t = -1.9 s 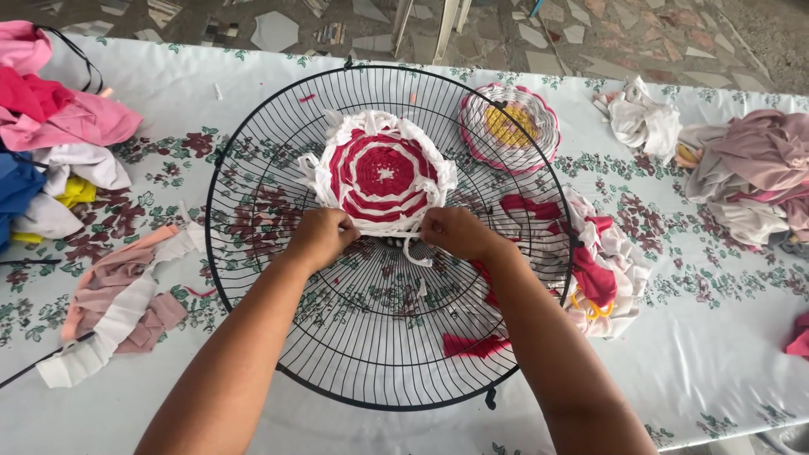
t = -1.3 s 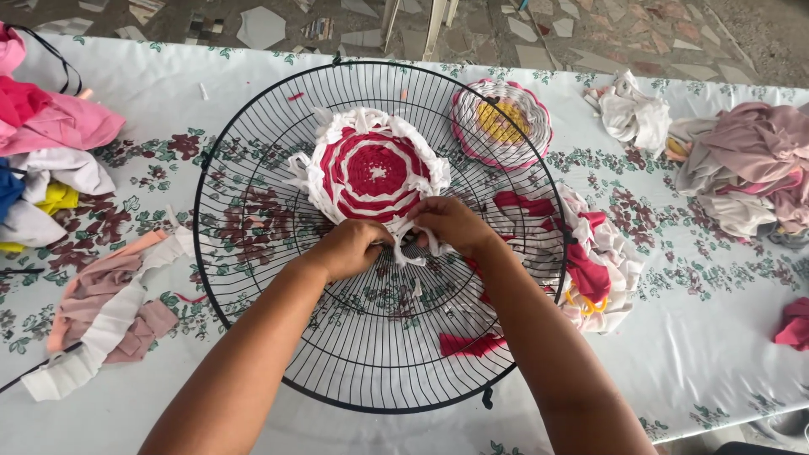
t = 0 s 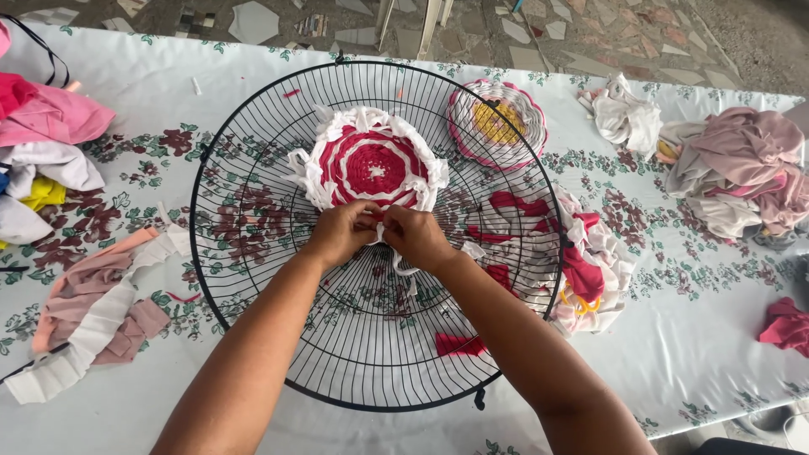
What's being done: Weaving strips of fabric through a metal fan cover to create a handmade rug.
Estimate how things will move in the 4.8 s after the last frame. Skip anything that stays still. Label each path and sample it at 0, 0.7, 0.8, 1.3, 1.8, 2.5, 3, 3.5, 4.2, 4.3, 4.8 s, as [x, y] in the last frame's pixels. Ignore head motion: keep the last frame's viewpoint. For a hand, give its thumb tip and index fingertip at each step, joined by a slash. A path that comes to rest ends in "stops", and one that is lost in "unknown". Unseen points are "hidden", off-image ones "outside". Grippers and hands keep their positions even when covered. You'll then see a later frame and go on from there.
left hand: [371, 236]/[381, 210] [363, 223]/[362, 227] [366, 220]/[367, 219] [347, 213]/[349, 206] [331, 221]/[323, 218] [348, 205]/[342, 232] [291, 212]/[299, 207] [355, 218]/[355, 216] [339, 225]/[341, 229] [385, 239]/[393, 220] [373, 210]/[379, 215]
right hand: [384, 236]/[387, 227] [402, 234]/[394, 227] [399, 234]/[393, 227] [396, 234]/[392, 229] [400, 236]/[395, 231] [401, 234]/[394, 230] [401, 237]/[395, 231] [408, 238]/[401, 233] [419, 235]/[414, 234] [411, 239]/[406, 229] [396, 219]/[394, 217]

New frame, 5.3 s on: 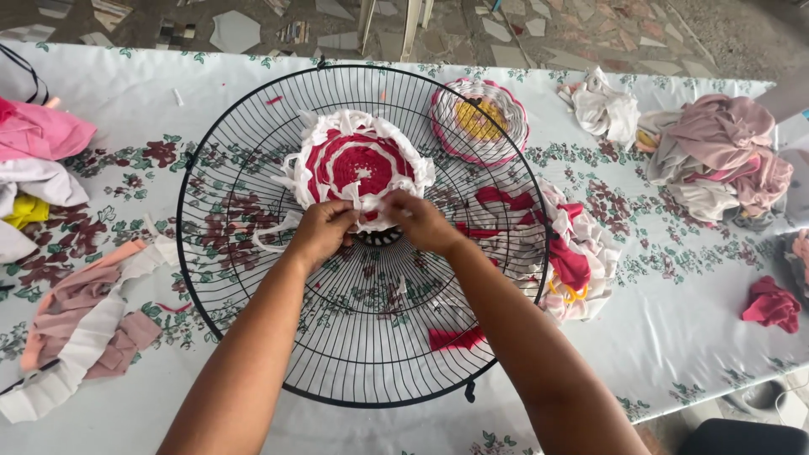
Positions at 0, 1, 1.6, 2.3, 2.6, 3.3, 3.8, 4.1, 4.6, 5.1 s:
left hand: [355, 216]/[360, 214] [367, 233]/[371, 231] [374, 229]/[380, 230] [377, 238]/[376, 231] [371, 225]/[362, 227] [360, 217]/[358, 218] [381, 234]/[382, 238] [370, 242]/[381, 238] [376, 237]/[381, 226] [377, 242]/[377, 234]
right hand: [386, 213]/[381, 209] [392, 236]/[386, 232] [386, 209]/[379, 202] [387, 225]/[388, 221] [380, 233]/[387, 226] [411, 218]/[408, 218] [402, 200]/[403, 207] [400, 208]/[402, 207] [378, 239]/[379, 229] [370, 243]/[371, 228]

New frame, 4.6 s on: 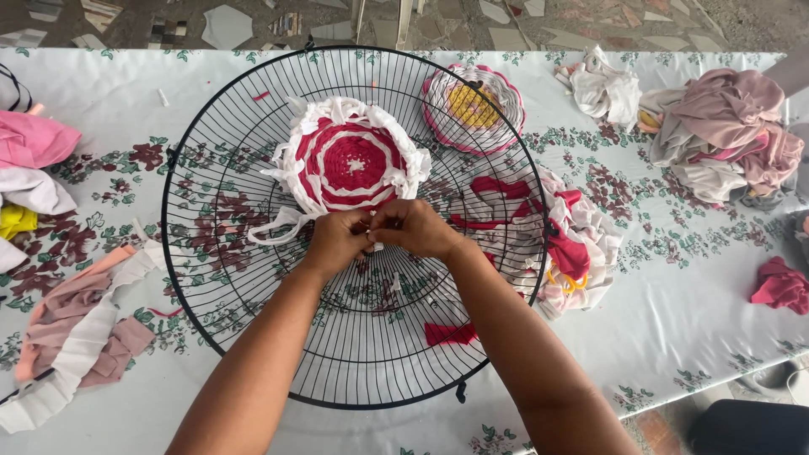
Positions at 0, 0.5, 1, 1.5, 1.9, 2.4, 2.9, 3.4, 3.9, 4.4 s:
red and white woven rug: [355, 164] [357, 167] [359, 163] [359, 166] [358, 164] [359, 165] [362, 167] [359, 172] [358, 171] [365, 184]
left hand: [372, 236]/[377, 225] [373, 241]/[373, 233] [378, 234]/[368, 236] [365, 229]/[366, 223] [364, 222]/[368, 227] [365, 227]/[366, 230] [346, 245]/[346, 245] [359, 234]/[333, 187] [368, 243]/[334, 188] [374, 263]/[341, 201]
right hand: [373, 239]/[374, 229] [365, 243]/[365, 228] [379, 217]/[376, 214] [381, 235]/[376, 213] [378, 234]/[376, 223] [391, 226]/[391, 232] [401, 224]/[406, 231] [382, 222]/[399, 179] [380, 230]/[401, 175] [386, 244]/[407, 188]

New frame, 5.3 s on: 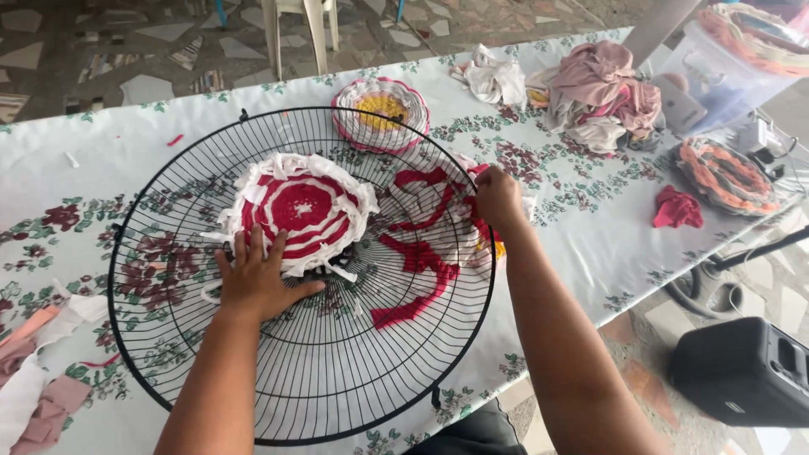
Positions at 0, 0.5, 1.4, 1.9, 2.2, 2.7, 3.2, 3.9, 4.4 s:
red and white woven rug: [301, 211] [303, 204] [316, 218] [301, 220] [292, 217] [288, 223] [288, 219] [287, 222] [292, 224]
yellow-handled scissors: [497, 248] [503, 238] [419, 256] [365, 267] [367, 261] [365, 257] [362, 260] [355, 269] [347, 264]
black wire fan cover: [301, 272] [305, 264] [323, 281] [275, 278] stops
left hand: [324, 280]/[281, 231] [327, 274]/[284, 227] [284, 293]/[288, 264] [305, 284]/[300, 290] [295, 288]/[305, 292] [283, 273]/[298, 248] [307, 284]/[315, 288] [326, 296]/[319, 290] [330, 283]/[332, 290]
right hand: [482, 186]/[474, 186] [479, 194]/[469, 194] [372, 220]/[373, 225] [395, 270]/[369, 259] [398, 266]/[377, 254] [390, 287]/[380, 272] [376, 285]/[387, 281] [370, 293]/[377, 287] [358, 290]/[357, 281]

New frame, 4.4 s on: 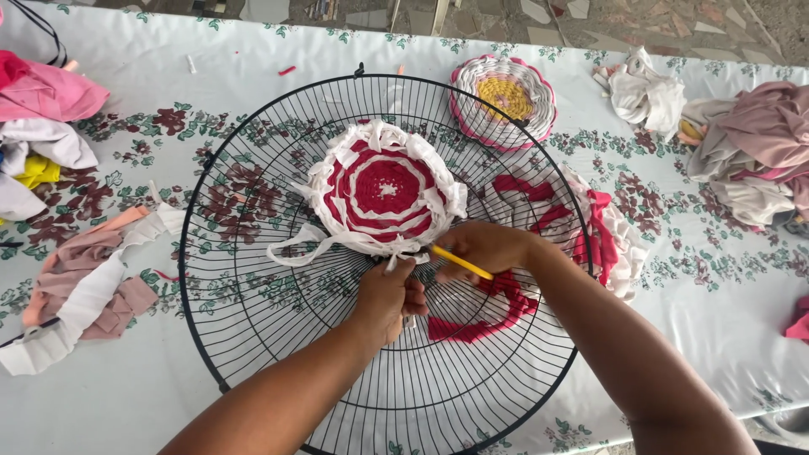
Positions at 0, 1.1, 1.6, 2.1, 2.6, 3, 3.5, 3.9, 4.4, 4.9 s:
yellow-handled scissors: [442, 254] [394, 199] [392, 222] [426, 265] [429, 273] [424, 272] [432, 261] [454, 251] [451, 269] [441, 272]
left hand: [408, 260]/[407, 268] [381, 274]/[385, 271] [380, 251]/[371, 281] [360, 259]/[364, 262] [373, 265]/[376, 273] [368, 285]/[381, 274] [368, 308]/[368, 301] [403, 256]/[397, 266] [392, 279]/[393, 280] [387, 284]/[390, 286]
right hand: [440, 280]/[438, 268] [387, 243]/[378, 213] [397, 259]/[378, 229] [429, 292]/[421, 282] [439, 290]/[436, 297] [426, 291]/[426, 294] [438, 283]/[437, 282] [461, 271]/[458, 273] [459, 295]/[457, 289] [449, 299]/[446, 289]

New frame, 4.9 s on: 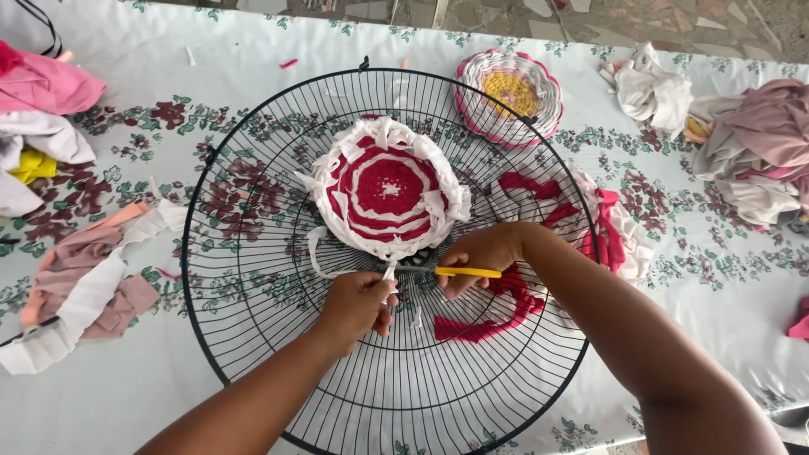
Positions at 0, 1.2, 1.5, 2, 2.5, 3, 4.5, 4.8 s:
red and white woven rug: [389, 188] [387, 190] [387, 188] [387, 183] [392, 185] [400, 188] [411, 185] [411, 189]
yellow-handled scissors: [442, 270] [428, 218] [424, 198] [428, 187] [443, 189] [428, 198] [411, 268] [419, 245]
white fabric offcuts: [389, 278] [367, 303] [364, 300] [357, 260] [340, 272] [317, 288] stops
left hand: [388, 282]/[390, 284] [350, 290]/[349, 294] [326, 264]/[317, 271] [366, 296]/[356, 295] [315, 290]/[322, 301] [364, 210]/[366, 220] [346, 276]/[348, 284] [338, 207]/[362, 184]
right hand: [450, 298]/[446, 287] [420, 241]/[421, 219] [440, 227]/[430, 186] [436, 217]/[432, 175] [458, 219]/[443, 179] [413, 215]/[413, 191] [409, 283]/[419, 296] [426, 245]/[423, 275]

